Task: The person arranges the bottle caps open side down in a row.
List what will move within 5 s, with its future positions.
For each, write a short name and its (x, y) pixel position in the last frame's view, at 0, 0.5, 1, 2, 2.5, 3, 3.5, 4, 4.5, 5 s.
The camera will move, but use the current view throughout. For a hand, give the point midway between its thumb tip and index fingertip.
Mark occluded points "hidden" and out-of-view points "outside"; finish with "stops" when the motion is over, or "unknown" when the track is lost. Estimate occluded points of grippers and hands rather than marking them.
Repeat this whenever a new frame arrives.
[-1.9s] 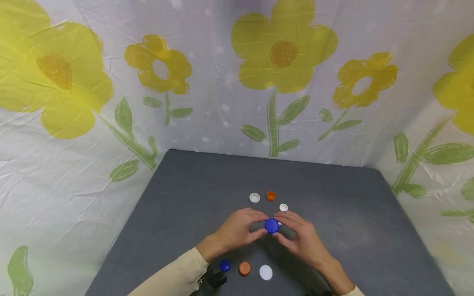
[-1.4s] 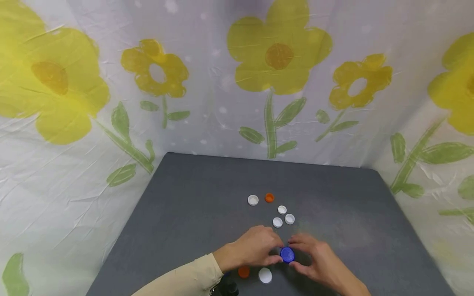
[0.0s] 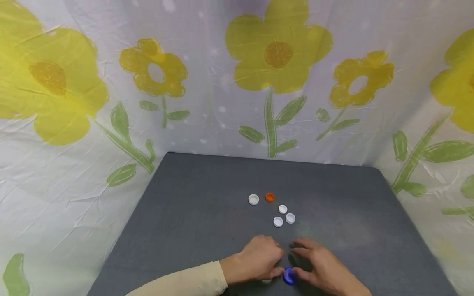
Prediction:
wide white bottle cap: (253, 199) (253, 199) (253, 199) (253, 199) (252, 199) (253, 197) (254, 197) (253, 208) (252, 220) (255, 219)
left hand: (274, 265) (258, 227) (242, 203) (243, 199) (246, 201) (247, 198) (247, 197) (246, 208) (246, 219) (246, 219)
right hand: (286, 260) (278, 226) (264, 206) (252, 197) (252, 200) (252, 198) (252, 198) (253, 209) (251, 219) (251, 220)

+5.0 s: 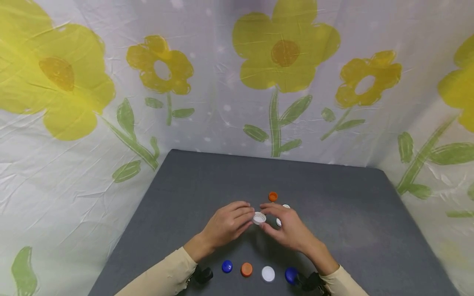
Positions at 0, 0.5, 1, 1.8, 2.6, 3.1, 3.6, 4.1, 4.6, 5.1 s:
wide white bottle cap: (259, 218) (256, 212) (255, 215) (253, 214) (231, 226) (229, 234) stops
left hand: (250, 218) (248, 215) (247, 217) (245, 214) (223, 225) (220, 236) (219, 237) (228, 219) (250, 207) (265, 214)
right hand: (255, 219) (257, 214) (255, 216) (251, 215) (230, 226) (228, 235) (228, 235) (246, 214) (267, 204) (280, 212)

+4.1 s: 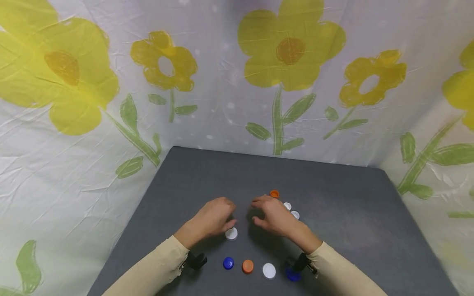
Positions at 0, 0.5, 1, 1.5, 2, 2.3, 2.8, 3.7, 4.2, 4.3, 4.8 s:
white bottle cap with green logo: (282, 219) (282, 219) (282, 219) (282, 219) (283, 218) (283, 218) (282, 213) (276, 212) (274, 213) (273, 212) (268, 210)
left hand: (230, 217) (252, 205) (267, 212) (272, 217) (273, 218) (273, 218) (273, 214) (268, 212) (267, 211) (266, 211) (261, 213)
right hand: (248, 211) (269, 202) (282, 210) (282, 217) (281, 218) (281, 218) (279, 213) (274, 213) (270, 213) stops

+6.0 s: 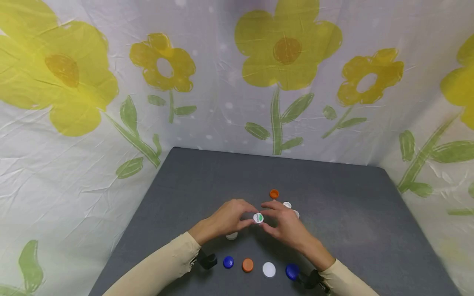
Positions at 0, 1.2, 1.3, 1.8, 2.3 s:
white bottle cap with green logo: (258, 218) (249, 233) stops
left hand: (252, 217) (242, 232) (243, 231) (255, 212) (276, 212)
right hand: (255, 219) (246, 233) (248, 231) (267, 214) (290, 206)

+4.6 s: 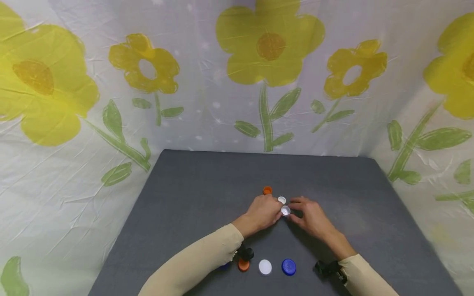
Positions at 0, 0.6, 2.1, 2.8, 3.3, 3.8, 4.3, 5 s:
plain white bottle cap: (285, 210) (277, 210) (266, 217) (261, 214) (262, 216) (265, 214) (264, 223) (262, 229)
left hand: (275, 211) (267, 211) (258, 217) (254, 216) (254, 218) (257, 214) (256, 224) (253, 230)
right hand: (283, 210) (274, 210) (262, 218) (262, 214) (259, 215) (262, 216) (260, 223) (260, 229)

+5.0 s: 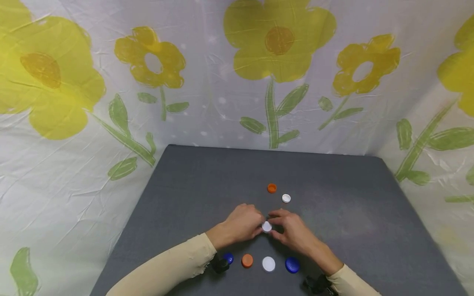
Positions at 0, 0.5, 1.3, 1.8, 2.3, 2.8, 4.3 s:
left hand: (257, 227) (256, 229) (255, 218) (269, 201) (277, 197) stops
right hand: (264, 227) (263, 230) (269, 221) (284, 202) (288, 197) stops

